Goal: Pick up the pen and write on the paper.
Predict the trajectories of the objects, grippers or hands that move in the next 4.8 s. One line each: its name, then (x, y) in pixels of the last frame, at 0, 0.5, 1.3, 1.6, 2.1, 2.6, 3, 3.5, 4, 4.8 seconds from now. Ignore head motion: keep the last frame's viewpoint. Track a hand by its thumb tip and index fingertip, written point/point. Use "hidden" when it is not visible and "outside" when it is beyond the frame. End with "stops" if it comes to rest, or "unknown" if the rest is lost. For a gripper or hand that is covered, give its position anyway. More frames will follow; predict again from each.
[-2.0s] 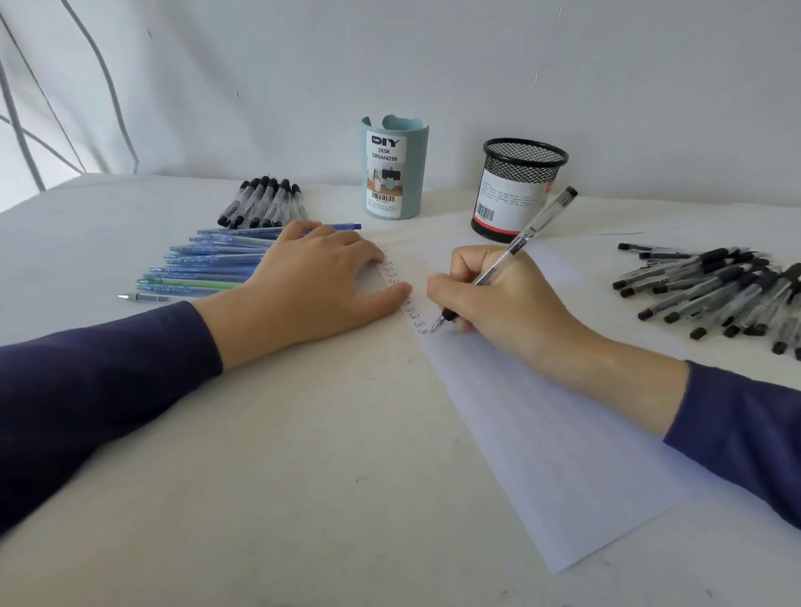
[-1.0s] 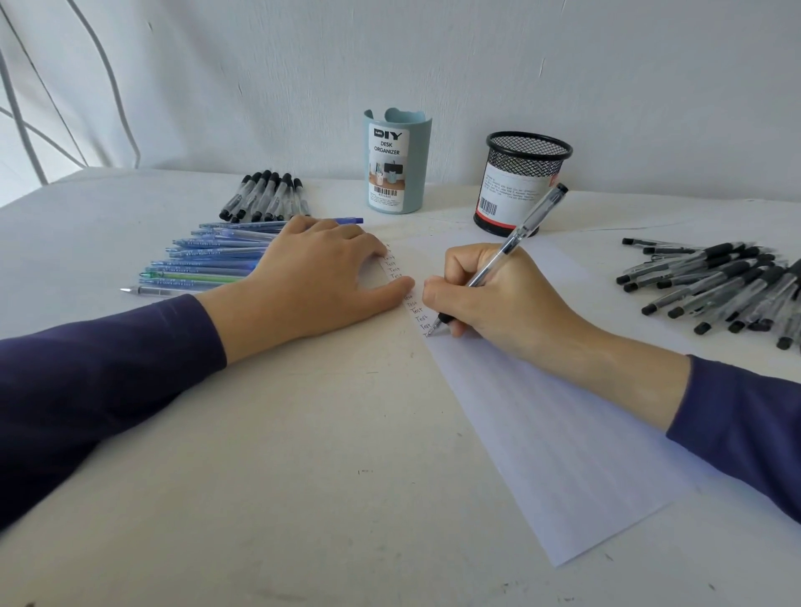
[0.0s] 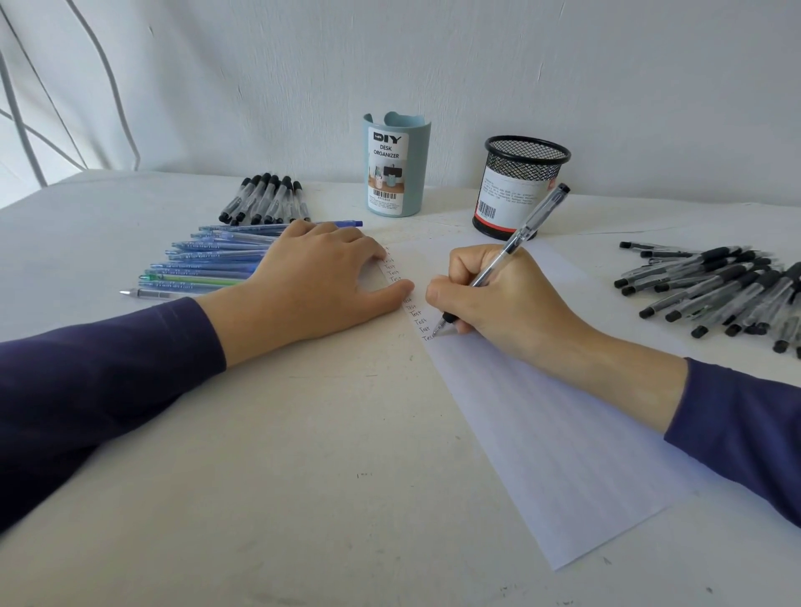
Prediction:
clear pen with black grip: (503, 257) (527, 228) (529, 267) (510, 295) (523, 298) (513, 294) (511, 293) (482, 247) (326, 146) (240, 179)
clear pen with black grip: hidden hidden hidden hidden hidden hidden (723, 234) (679, 179) (635, 125) (527, 164)
pile of black pens: (713, 289) (713, 289) (713, 289) (713, 289) (713, 289) (715, 291) (646, 264) (649, 258) stops
left hand: (413, 284)/(388, 253) (414, 284)/(388, 254) (418, 283)/(395, 250) (426, 284)/(394, 253) (517, 308)/(508, 289) (499, 295)/(504, 297) (498, 293)/(504, 295) (471, 257)/(477, 255) (328, 157)/(319, 169) (240, 181)/(220, 196)
right hand: (425, 284)/(465, 302) (443, 238)/(468, 271) (519, 265)/(495, 259) (503, 292)/(476, 284) (631, 213)/(628, 249) (738, 285)/(692, 250) (622, 251)/(598, 226) (647, 217)/(636, 231) (632, 115)/(628, 111) (470, 165)/(448, 153)

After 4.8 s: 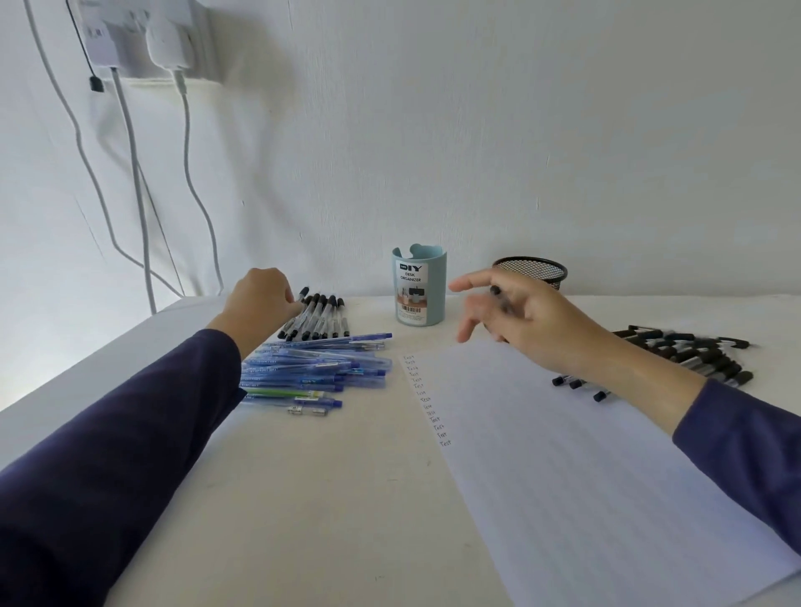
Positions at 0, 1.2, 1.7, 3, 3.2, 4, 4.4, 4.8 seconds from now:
clear pen with black grip: (504, 303) (531, 316) (497, 374) (493, 376) (492, 375) (514, 336) (510, 353) (488, 414)
left hand: (294, 305)/(278, 321) (395, 320)/(402, 322) (428, 398)/(423, 387) (426, 399)/(419, 388) (428, 400)/(420, 387) (427, 399)/(419, 390) (429, 401)/(426, 381) (429, 397)/(429, 376)
right hand: (465, 299)/(449, 290) (469, 334)/(470, 346) (436, 391)/(471, 426) (433, 399)/(465, 429) (433, 401)/(465, 430) (458, 333)/(493, 398) (503, 356)/(487, 352) (477, 416)/(452, 397)

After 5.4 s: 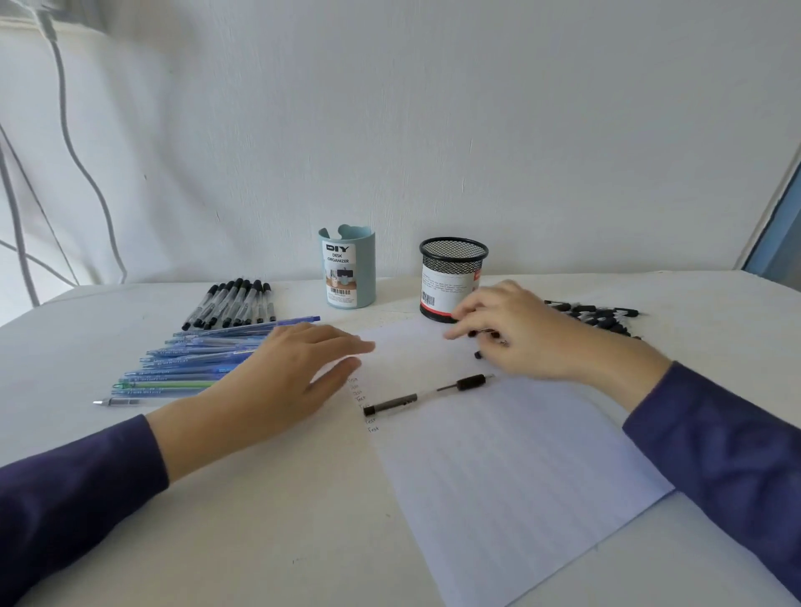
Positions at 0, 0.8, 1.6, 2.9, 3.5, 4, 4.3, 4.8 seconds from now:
clear pen with black grip: (428, 395) (273, 261) hidden hidden hidden hidden hidden hidden
clear pen with black grip: hidden (480, 319) (488, 308) (422, 342) (445, 337) (433, 363) (422, 360) (420, 360)
left hand: (359, 361)/(374, 350) (280, 260)/(269, 271) (311, 303)/(305, 309) (357, 377)/(371, 360) (355, 380)/(364, 359) (344, 376)/(363, 353) stops
right hand: (476, 335)/(439, 328) (462, 321)/(458, 318) (444, 283)/(410, 286) (401, 367)/(412, 262) (399, 330)/(436, 337) (346, 379)/(376, 409) (354, 384)/(385, 416) (354, 388)/(383, 417)

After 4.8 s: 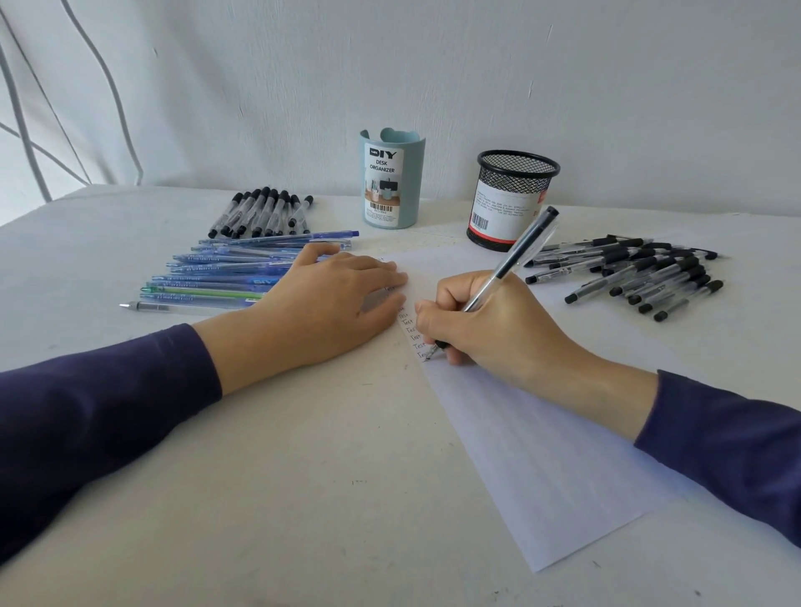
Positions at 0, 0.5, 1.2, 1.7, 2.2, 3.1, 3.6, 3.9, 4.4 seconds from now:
clear pen with black grip: (496, 280) (494, 281) (496, 278) (505, 262) (488, 284) (485, 309) (289, 183) hidden hidden
clear pen with black grip: hidden hidden hidden hidden hidden (578, 265) (547, 242) (552, 264) (575, 209)
left hand: (405, 295)/(412, 275) (404, 295)/(412, 276) (405, 295)/(412, 275) (404, 296)/(411, 277) (406, 292)/(412, 274) (468, 313)/(466, 296) (294, 180)/(281, 202) (288, 205)/(269, 214) (348, 208)/(350, 219)
right hand: (413, 308)/(449, 341) (412, 311)/(449, 342) (418, 309)/(451, 341) (434, 225)/(452, 288) (464, 296)/(440, 270) (556, 273)/(538, 265) (513, 249)/(497, 246) (492, 288)/(511, 255) (551, 163)/(487, 207)

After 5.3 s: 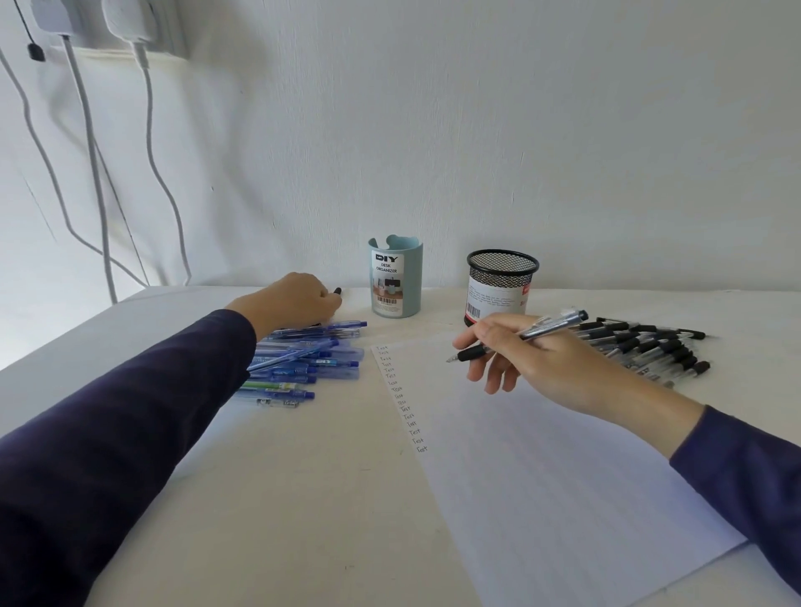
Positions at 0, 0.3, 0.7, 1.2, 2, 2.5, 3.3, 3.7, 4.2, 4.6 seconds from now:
clear pen with black grip: (519, 337) (514, 350) (512, 353) (473, 377) (467, 381) (467, 379) (479, 367) (494, 316) (463, 404) (483, 403)
left hand: (332, 300)/(310, 313) (334, 295)/(324, 312) (412, 412)/(433, 383) (406, 412)/(428, 385) (403, 415)/(426, 389) (403, 414)/(426, 389) (406, 415)/(426, 388) (404, 414)/(414, 367) (399, 400)/(410, 360) (443, 393)/(445, 372)
right hand: (478, 323)/(455, 347) (460, 358)/(446, 355) (430, 350)/(460, 388) (409, 395)/(448, 422) (402, 416)/(437, 431) (406, 416)/(438, 431) (424, 367)/(444, 416) (483, 312)/(462, 323) (451, 406)/(422, 377) (533, 337)/(520, 329)

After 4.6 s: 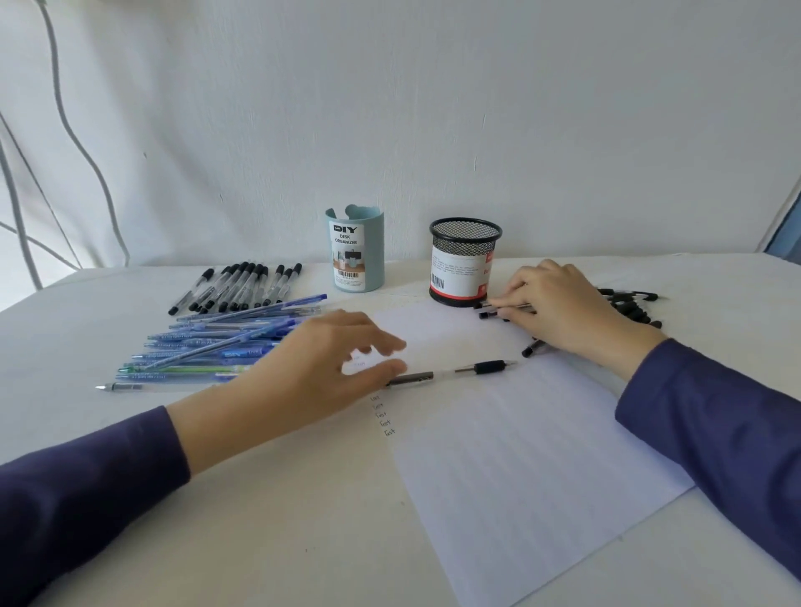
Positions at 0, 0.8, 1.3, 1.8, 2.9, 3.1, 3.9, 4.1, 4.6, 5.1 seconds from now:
clear pen with black grip: (448, 373) (249, 276) hidden hidden hidden hidden hidden hidden hidden hidden
clear pen with black grip: (516, 310) (497, 297) (494, 302) (484, 315) (447, 364) (448, 363) (443, 364) (444, 364) (446, 361) (466, 350)
left hand: (407, 365)/(408, 344) (253, 276)/(241, 288) (274, 266)/(256, 286) (378, 389)/(385, 352) (358, 380)/(353, 337) stops
right hand: (497, 305)/(485, 298) (451, 318)/(466, 310) (445, 291)/(428, 283) (433, 327)/(410, 337) (383, 384)/(418, 411) (379, 386)/(419, 410) (376, 387)/(413, 411) (376, 388)/(416, 409) (381, 385)/(421, 405) (390, 357)/(419, 394)

